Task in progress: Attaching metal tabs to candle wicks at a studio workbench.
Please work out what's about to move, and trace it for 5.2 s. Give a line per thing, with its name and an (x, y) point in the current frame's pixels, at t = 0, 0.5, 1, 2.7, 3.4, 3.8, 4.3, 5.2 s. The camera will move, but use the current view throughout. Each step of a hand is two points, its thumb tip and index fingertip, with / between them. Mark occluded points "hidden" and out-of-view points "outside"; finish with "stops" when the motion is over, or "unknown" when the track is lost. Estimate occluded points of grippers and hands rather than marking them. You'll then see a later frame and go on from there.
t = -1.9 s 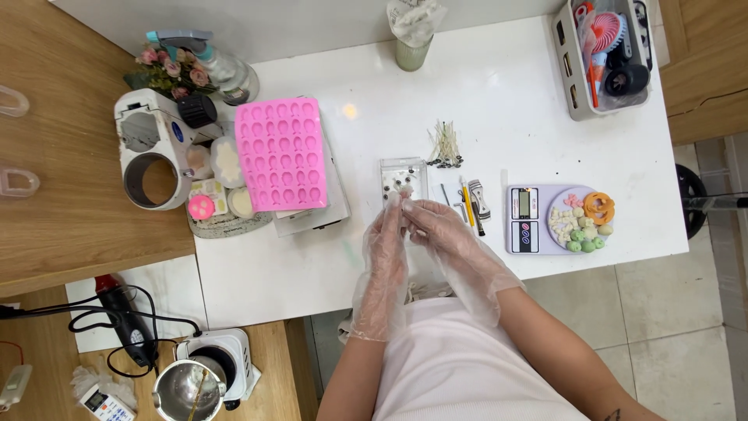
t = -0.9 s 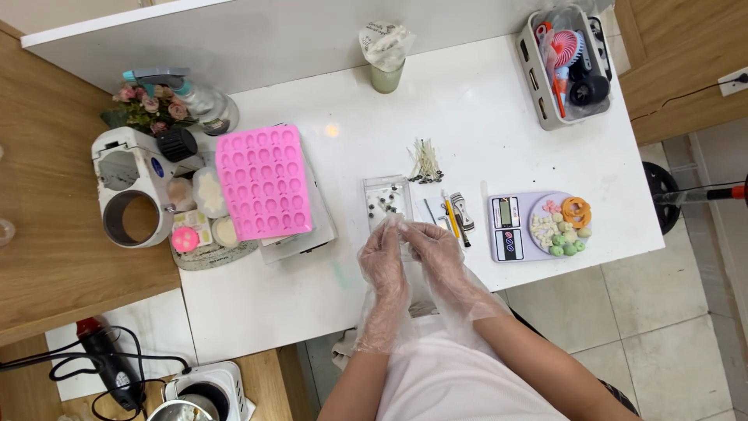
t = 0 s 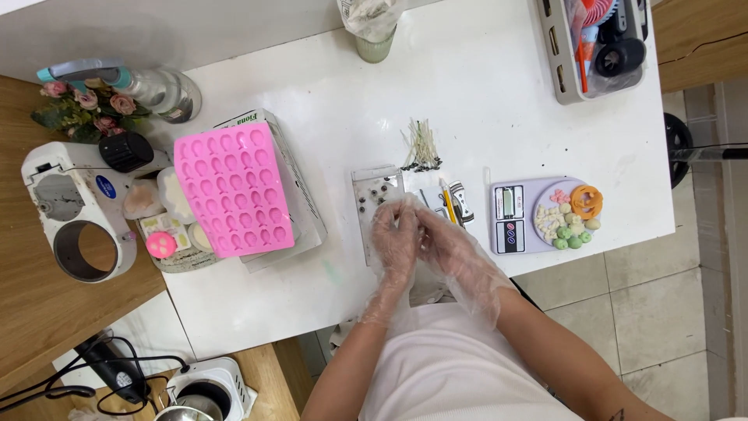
white candle wick with metal tab: (414, 206) (442, 150) (431, 144) hidden hidden hidden hidden hidden
left hand: (408, 206)/(409, 208) (390, 206)/(389, 196) (373, 225)/(373, 216) (349, 157)/(335, 165) (366, 282)/(363, 279) (372, 255)/(381, 249) (370, 260)/(384, 268) (381, 254)/(384, 261)
right hand: (420, 209)/(414, 216) (445, 148)/(449, 148) (429, 145)/(439, 146) (379, 270)/(385, 254) (399, 240)/(406, 234) (389, 254)/(390, 246) (384, 263)/(384, 253) (391, 253)/(392, 244)

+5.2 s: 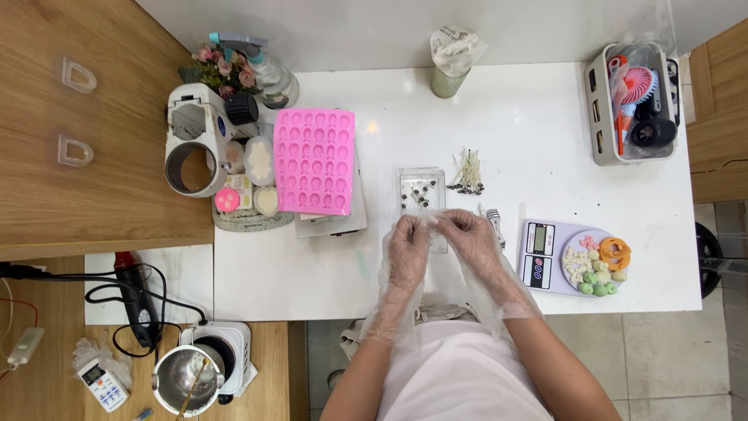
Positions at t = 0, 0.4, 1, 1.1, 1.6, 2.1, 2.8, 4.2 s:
white candle wick with metal tab: (430, 221) (428, 219) (438, 217) (439, 216) (435, 217) (488, 177) (478, 166) hidden
left hand: (425, 224)/(425, 232) (425, 221)/(423, 229) (432, 217)/(429, 224) (433, 218)/(429, 227) (430, 221)/(434, 228) (426, 219)/(432, 228) (419, 211)/(425, 221) (396, 226)/(405, 233)
right hand: (435, 222)/(435, 219) (435, 220)/(435, 220) (443, 216)/(442, 222) (443, 216)/(443, 224) (444, 221)/(442, 222) (490, 176)/(492, 182) (478, 164)/(484, 164) (441, 231)/(442, 227)

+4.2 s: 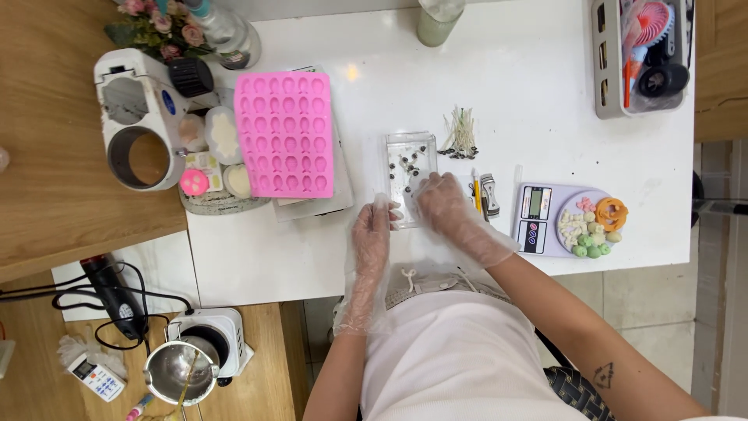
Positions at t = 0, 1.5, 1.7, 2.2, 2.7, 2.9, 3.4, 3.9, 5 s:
white candle wick with metal tab: hidden (436, 202) (430, 199) (429, 195) (437, 188) (426, 194) (425, 195) (421, 197) (428, 193)
left hand: (383, 203)/(394, 208) (428, 212)/(435, 218) (422, 209)/(427, 217) (420, 213)/(425, 215) (423, 213)/(419, 219) (417, 202)/(419, 206) (417, 201)/(427, 206) (413, 199)/(420, 208) (422, 193)/(426, 198)
right hand: (432, 201)/(433, 197) (430, 207)/(431, 202) (429, 206)/(428, 201) (438, 185)/(435, 193) (445, 180)/(444, 180) (441, 190)/(439, 190) (430, 201)/(430, 180) (427, 204)/(425, 201) (436, 200)/(438, 197)

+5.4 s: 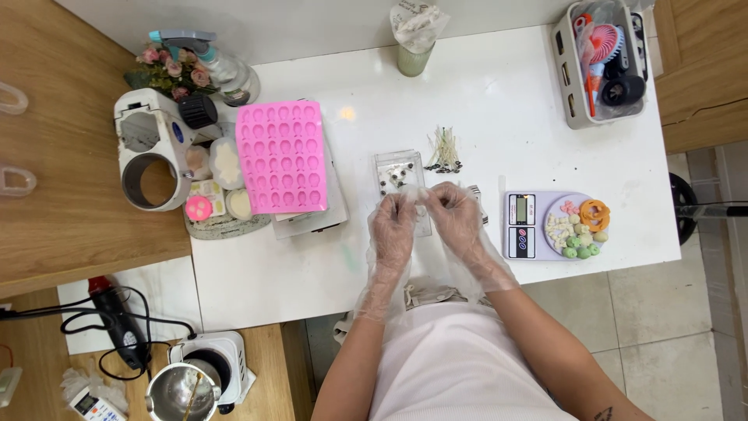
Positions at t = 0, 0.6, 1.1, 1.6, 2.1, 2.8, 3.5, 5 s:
white candle wick with metal tab: (420, 196) (461, 141) (446, 142) (451, 139) hidden hidden hidden hidden
left hand: (412, 198)/(414, 206) (398, 192)/(400, 198) (392, 185)/(398, 193) (387, 189)/(395, 194) (358, 190)/(371, 193) (387, 220)/(388, 219) (402, 214)/(405, 215) (394, 203)/(400, 202)
right hand: (421, 195)/(424, 204) (464, 138)/(471, 143) (444, 142)/(455, 144) (454, 129)/(465, 142) (427, 202)/(423, 203) (415, 221)/(414, 214) (409, 219)/(411, 210) (406, 212)/(405, 217)

